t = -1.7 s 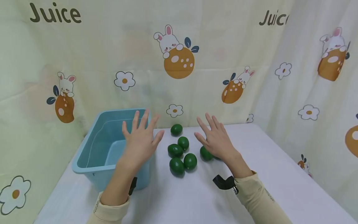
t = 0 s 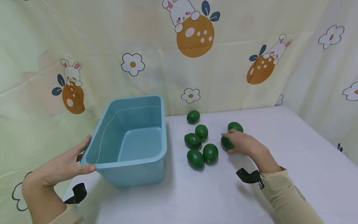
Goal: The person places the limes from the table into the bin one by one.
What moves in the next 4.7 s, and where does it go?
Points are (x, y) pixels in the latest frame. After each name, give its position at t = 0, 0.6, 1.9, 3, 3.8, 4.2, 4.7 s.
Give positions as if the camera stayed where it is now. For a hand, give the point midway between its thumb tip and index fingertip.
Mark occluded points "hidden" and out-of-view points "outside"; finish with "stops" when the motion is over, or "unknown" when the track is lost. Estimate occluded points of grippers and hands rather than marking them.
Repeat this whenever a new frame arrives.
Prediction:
green lime: (227, 142) (226, 138) (217, 125) (167, 136) (138, 158) stops
left hand: (105, 146) (113, 145) (117, 144) (118, 142) (121, 145) stops
right hand: (229, 142) (228, 138) (219, 124) (176, 135) (195, 130) (240, 114) (240, 127)

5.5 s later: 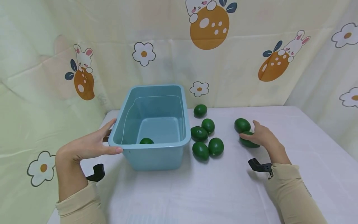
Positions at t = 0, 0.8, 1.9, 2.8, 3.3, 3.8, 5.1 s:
green lime: (249, 140) (251, 141) (228, 121) (192, 132) (169, 132) (153, 136) (153, 136)
right hand: (251, 128) (249, 138) (228, 119) (197, 133) (185, 144) (183, 148) (245, 124)

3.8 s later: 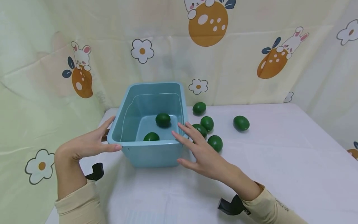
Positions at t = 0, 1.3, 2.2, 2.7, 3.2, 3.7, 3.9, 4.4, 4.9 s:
green lime: (241, 123) (241, 123) (251, 118) (254, 104) (215, 104) (181, 123) (177, 125) (159, 135) hidden
right hand: (182, 146) (244, 121) (254, 116) (258, 102) (223, 105) (190, 125) (185, 128) (183, 130) (205, 114)

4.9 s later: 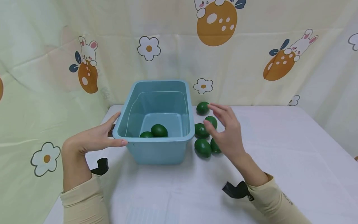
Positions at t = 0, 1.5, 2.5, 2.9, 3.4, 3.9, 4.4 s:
green lime: (215, 146) (217, 142) (214, 121) (202, 129) (199, 126) (193, 126) (186, 125)
right hand: (211, 114) (217, 142) (212, 119) (202, 126) (202, 128) (199, 131) (196, 131)

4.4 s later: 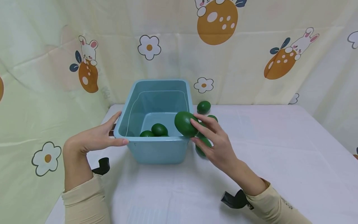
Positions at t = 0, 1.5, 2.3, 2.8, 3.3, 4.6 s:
green lime: (186, 124) (167, 135) stops
green lime: (203, 147) (203, 147) (204, 146) (201, 145) (199, 143) (202, 138)
right hand: (197, 130) (209, 125) (208, 146) (205, 144) (203, 142) (204, 136)

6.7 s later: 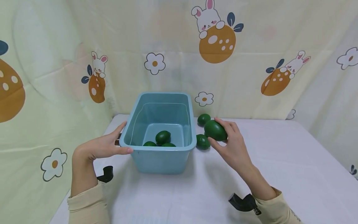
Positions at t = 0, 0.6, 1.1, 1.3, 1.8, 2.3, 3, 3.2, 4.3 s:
green lime: (215, 131) (213, 132) (201, 137) (201, 137) (199, 135) (159, 140) stops
right hand: (217, 129) (218, 132) (207, 137) (208, 137) (210, 138) (206, 140) (212, 134) (209, 137) (205, 143)

